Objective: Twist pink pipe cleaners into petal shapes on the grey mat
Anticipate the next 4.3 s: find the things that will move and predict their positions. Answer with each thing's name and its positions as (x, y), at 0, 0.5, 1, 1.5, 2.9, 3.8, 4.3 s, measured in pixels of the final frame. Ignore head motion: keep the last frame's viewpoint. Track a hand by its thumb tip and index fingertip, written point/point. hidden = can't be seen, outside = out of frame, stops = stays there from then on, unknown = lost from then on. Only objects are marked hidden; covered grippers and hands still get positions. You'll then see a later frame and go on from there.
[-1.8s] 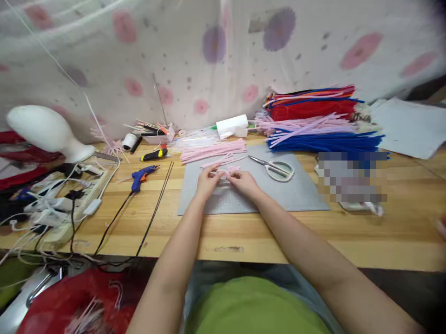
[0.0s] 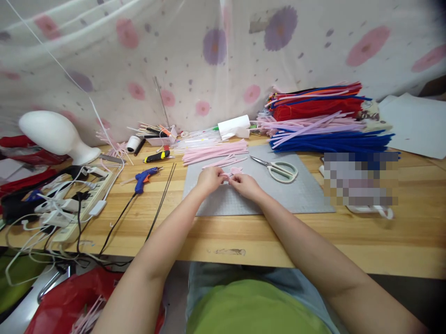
pink pipe cleaner petal piece: (231, 174) (233, 173) (243, 170) (238, 173) stops
left hand: (226, 177)/(224, 181) (234, 167)/(232, 169) (236, 167)/(234, 167) (234, 170)/(236, 164) (230, 176)/(229, 180) (230, 174)/(229, 176) (230, 174)/(230, 176)
right hand: (229, 181)/(230, 186) (232, 176)/(232, 181) (252, 167)/(252, 167) (239, 171)/(243, 171) (235, 175)/(238, 179) stops

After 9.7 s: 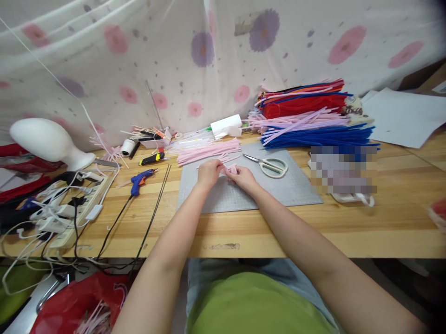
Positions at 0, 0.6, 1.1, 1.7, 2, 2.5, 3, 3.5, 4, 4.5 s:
right hand: (225, 172)/(228, 177) (233, 164)/(230, 169) (230, 171)/(233, 164) (229, 172)/(230, 173) (232, 169)/(232, 172) (229, 169)/(231, 173) (228, 171)/(231, 176) (228, 171)/(232, 176) (232, 168)/(233, 170) (231, 166)/(232, 170)

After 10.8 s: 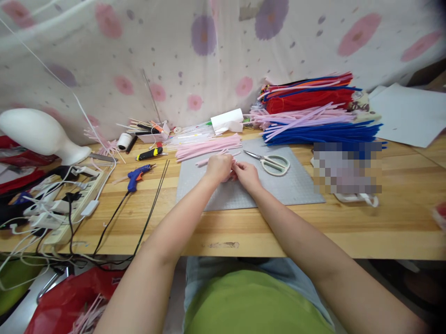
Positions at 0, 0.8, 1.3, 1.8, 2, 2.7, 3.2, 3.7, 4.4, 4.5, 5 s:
pink pipe cleaner petal piece: (232, 167) (229, 168) (228, 168) (226, 170) (227, 169) (228, 158) (231, 157) (231, 157) (227, 163) stops
left hand: (234, 162)/(230, 163) (227, 160)/(227, 163) (226, 158)/(224, 159) (228, 161)/(227, 163) (230, 159)/(226, 161) (219, 161)/(220, 159) (229, 157)/(230, 156) (231, 163)/(236, 166) (231, 167)/(235, 172) stops
right hand: (231, 163)/(230, 171) (232, 164)/(232, 168) (232, 166)/(232, 169) (230, 165)/(230, 169) (232, 165)/(231, 167) (237, 163)/(238, 164) (233, 163)/(236, 164) (230, 165)/(231, 169) (233, 162)/(233, 163) stops

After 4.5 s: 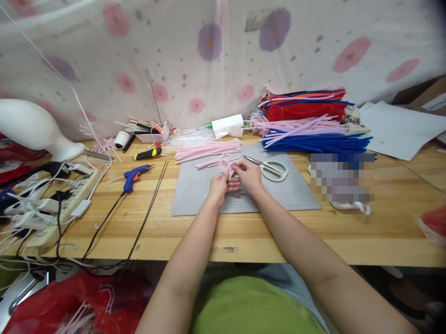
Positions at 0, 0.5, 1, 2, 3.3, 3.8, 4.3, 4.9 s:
pink pipe cleaner petal piece: (227, 166) (228, 166) (201, 161) (193, 170) (186, 167) stops
straight pink pipe cleaner: hidden hidden (225, 161) (225, 161) (215, 164) (217, 171) (218, 174) (220, 177)
left hand: (230, 171)/(235, 176) (230, 172)/(234, 175) (204, 166)/(204, 167) (211, 179)/(208, 169) (211, 173)/(210, 165) (205, 175)/(208, 171) stops
right hand: (233, 166)/(232, 167) (232, 164)/(232, 168) (241, 163)/(239, 166) (235, 171)/(232, 165) (222, 174)/(220, 173) (227, 176)/(225, 182) (229, 172)/(232, 177) (230, 174)/(232, 182)

